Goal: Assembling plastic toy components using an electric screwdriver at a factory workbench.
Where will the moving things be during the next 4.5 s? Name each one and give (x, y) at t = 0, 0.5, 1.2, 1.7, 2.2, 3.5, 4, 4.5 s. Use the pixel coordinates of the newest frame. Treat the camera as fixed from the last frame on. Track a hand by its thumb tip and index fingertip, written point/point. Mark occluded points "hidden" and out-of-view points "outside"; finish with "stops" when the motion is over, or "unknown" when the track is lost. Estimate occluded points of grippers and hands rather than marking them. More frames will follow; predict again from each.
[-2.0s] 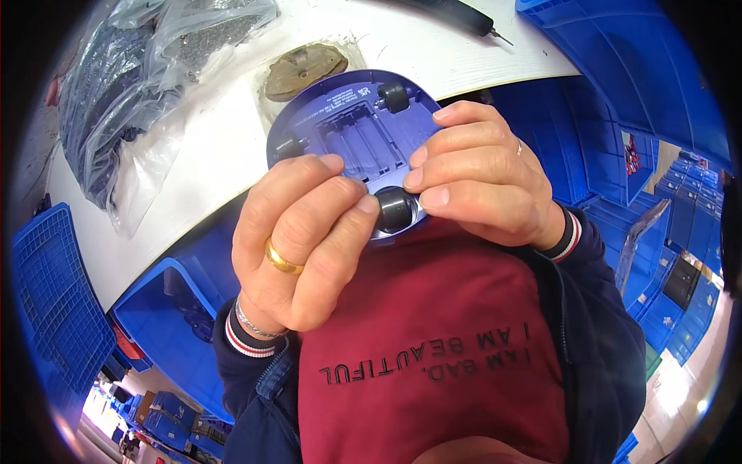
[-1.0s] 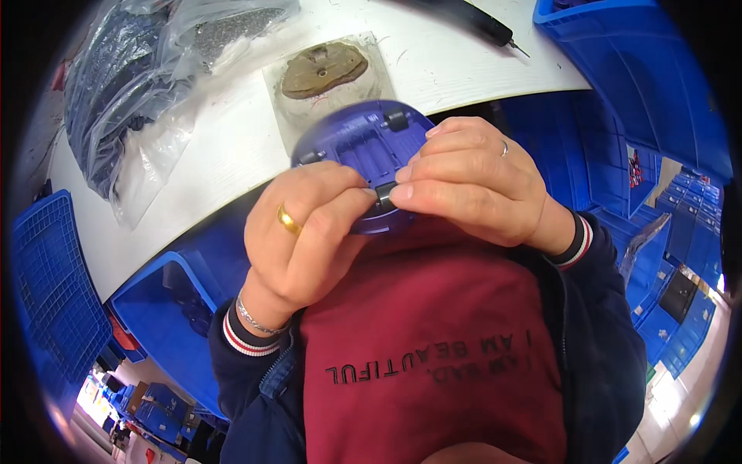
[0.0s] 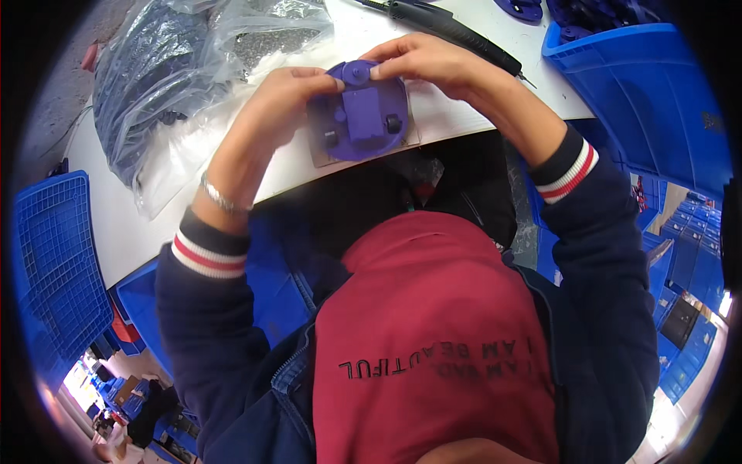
purple round plastic toy base: (361, 114) (363, 107) (373, 127) (381, 154) (356, 96) (354, 116) stops
black electric screwdriver: (458, 35) (458, 35) (458, 35) (458, 35) (458, 35) (458, 35) (444, 23) (492, 8)
left hand: (337, 85)/(343, 88) (343, 130)/(344, 112) (362, 146)/(358, 121) (371, 195)/(377, 171) (341, 87)/(326, 74) (191, 131)/(181, 125) (256, 80)/(256, 70) (242, 67)/(242, 66)
right hand: (368, 76)/(353, 72) (399, 113)/(370, 90) (408, 126)/(380, 100) (442, 169)/(411, 154) (368, 64)/(354, 59) (464, 49)/(460, 13) (446, 40)/(443, 1) (465, 22)/outside

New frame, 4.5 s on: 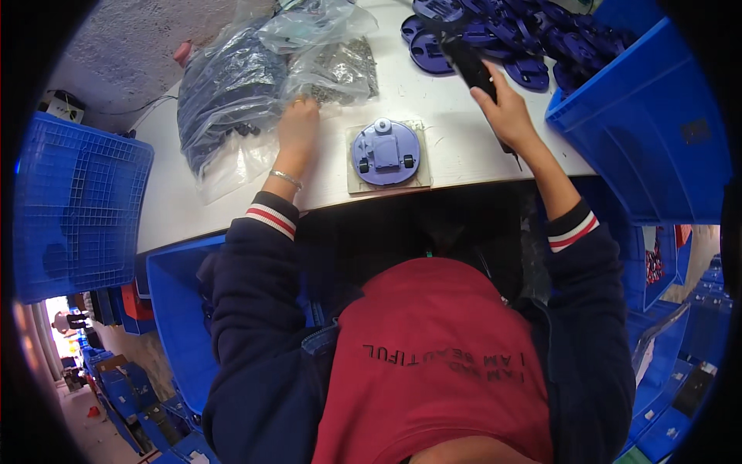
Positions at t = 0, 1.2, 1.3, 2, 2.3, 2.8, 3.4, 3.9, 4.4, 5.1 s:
black electric screwdriver: (475, 77) (478, 118) (478, 120) (584, 90) (626, 123) (652, 128) (651, 111) (621, 95) (586, 75) (376, 56)
small metal screw: hidden (392, 178) (392, 178) hidden hidden hidden hidden hidden hidden (381, 114)
left hand: (309, 107)/(309, 106) (383, 167)/(396, 177) (385, 167)/(397, 176) (376, 161)/(391, 172) (390, 163)/(398, 173) (389, 158)/(403, 172) (388, 160)/(401, 179) (392, 161)/(403, 182) (398, 179)/(402, 174) (404, 184)/(397, 147)
right hand: (475, 92)/(482, 62) (592, 133)/(508, 20) (592, 137)/(508, 21) (523, 132)/(464, 67) (548, 140)/(497, 50) (555, 133)/(508, 75) (540, 128)/(498, 45) (511, 126)/(485, 46) (504, 105)/(450, 78) (505, 84)/(470, 3)

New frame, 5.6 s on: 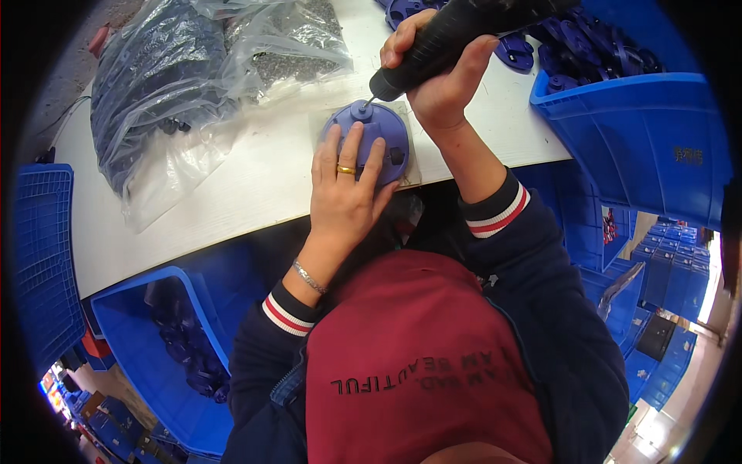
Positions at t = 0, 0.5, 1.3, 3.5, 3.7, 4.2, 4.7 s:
black electric screwdriver: (454, 32) (449, 34) (424, 50) (475, 40) (484, 42) (541, 90) (556, 122)
small metal screw: (364, 108) (363, 108) (360, 111) (363, 109) (364, 107) (373, 144) (377, 157)
right hand: (523, 85)/outside (499, 47)/outside (488, 51)/outside (535, 100)/outside (542, 93)/outside (630, 128)/(585, 14) (648, 169)/(606, 35)

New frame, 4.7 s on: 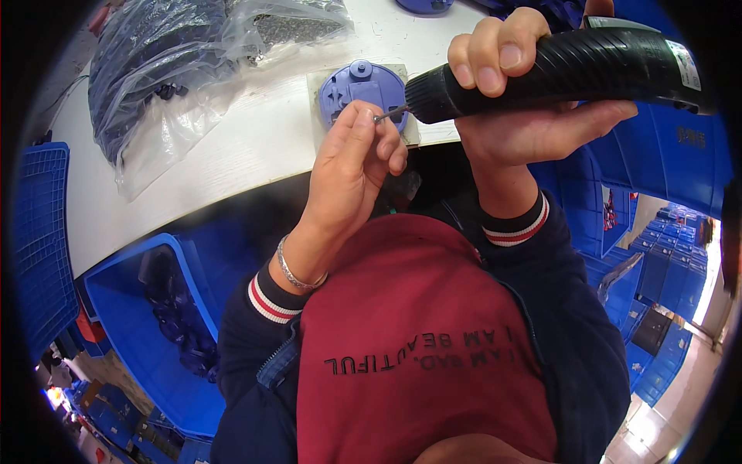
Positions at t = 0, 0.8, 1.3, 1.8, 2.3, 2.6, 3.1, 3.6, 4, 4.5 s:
black electric screwdriver: (556, 70) (429, 3) (420, 6) (417, 9) (402, 10) (391, 16) outside (471, 46) (470, 57) (474, 63)
small metal screw: (376, 119) (363, 67) (361, 69) (360, 70) (360, 68) (362, 69) (362, 70) hidden hidden hidden
left hand: (361, 107)/(380, 124) (385, 133)/(374, 91) stops
right hand: (651, 116)/outside (525, 27)/outside outside (514, 31)/outside outside outside outside (442, 50)/(464, 17) (444, 57)/(463, 25) (443, 66)/(462, 31)

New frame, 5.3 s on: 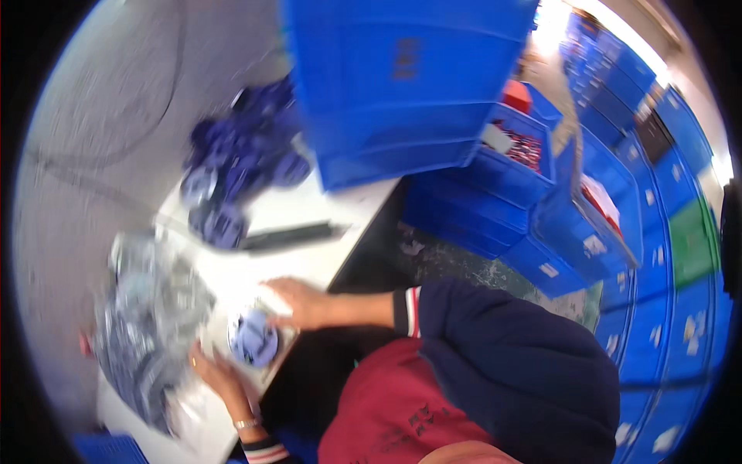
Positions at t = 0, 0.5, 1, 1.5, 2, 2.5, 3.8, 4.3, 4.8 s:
purple round plastic toy base: (254, 338) (250, 332) outside hidden hidden hidden hidden hidden hidden
black electric screwdriver: (288, 237) (288, 237) (288, 237) (288, 237) (270, 238) (289, 251) stops
purple round plastic toy base: (224, 226) (224, 226) (224, 226) (224, 226) (224, 226) (221, 222) (354, 301) (345, 318) (333, 354)
small black caster wheel in purple holder: hidden hidden hidden hidden (173, 384) (208, 398) (296, 348) (308, 338) (311, 338)
left hand: (210, 351)/(194, 340) (276, 331)/(224, 329) (235, 450)/outside (218, 439)/(193, 441) (179, 383)/(169, 381) (201, 399)/(207, 394) (285, 356)/(294, 344) (306, 344)/(307, 330) (306, 341)/(315, 331)
right hand: (270, 324)/(261, 281) (270, 309)/(261, 290) (281, 278)/(268, 259) (285, 289)/(271, 272) (271, 240)/(259, 226) (231, 215)/(234, 201) (334, 284)/(320, 309) (326, 304)/(314, 322) (314, 331)/(313, 323)

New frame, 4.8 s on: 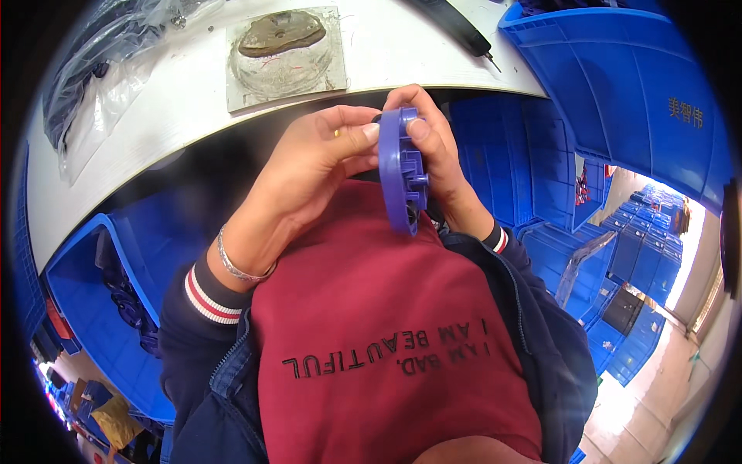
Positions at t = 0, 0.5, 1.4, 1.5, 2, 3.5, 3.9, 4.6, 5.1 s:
purple round plastic toy base: (402, 169) (369, 169) (443, 149) (441, 147) (408, 157) (419, 145) (407, 148) (418, 153) (421, 148)
small black caster wheel in purple holder: (378, 122) (387, 119) (404, 114) (403, 112) (388, 111) (390, 108) (386, 109) (391, 114) (394, 110)
left hand: (378, 120)/(383, 118) (357, 116)/(371, 112) (389, 113)/(387, 108) (388, 113)/(386, 109) (385, 105)/(386, 104) (388, 109)/(379, 98) (387, 110)/(378, 103) (391, 115)/(389, 108) (388, 112)/(383, 111)
right hand: (410, 120)/(385, 108) (392, 126)/(375, 100) (410, 108)/(386, 127) (410, 110)/(388, 126) (413, 93)/(386, 108) (392, 107)/(370, 115) (397, 115)/(377, 125) (399, 107)/(384, 117) (404, 104)/(385, 115)

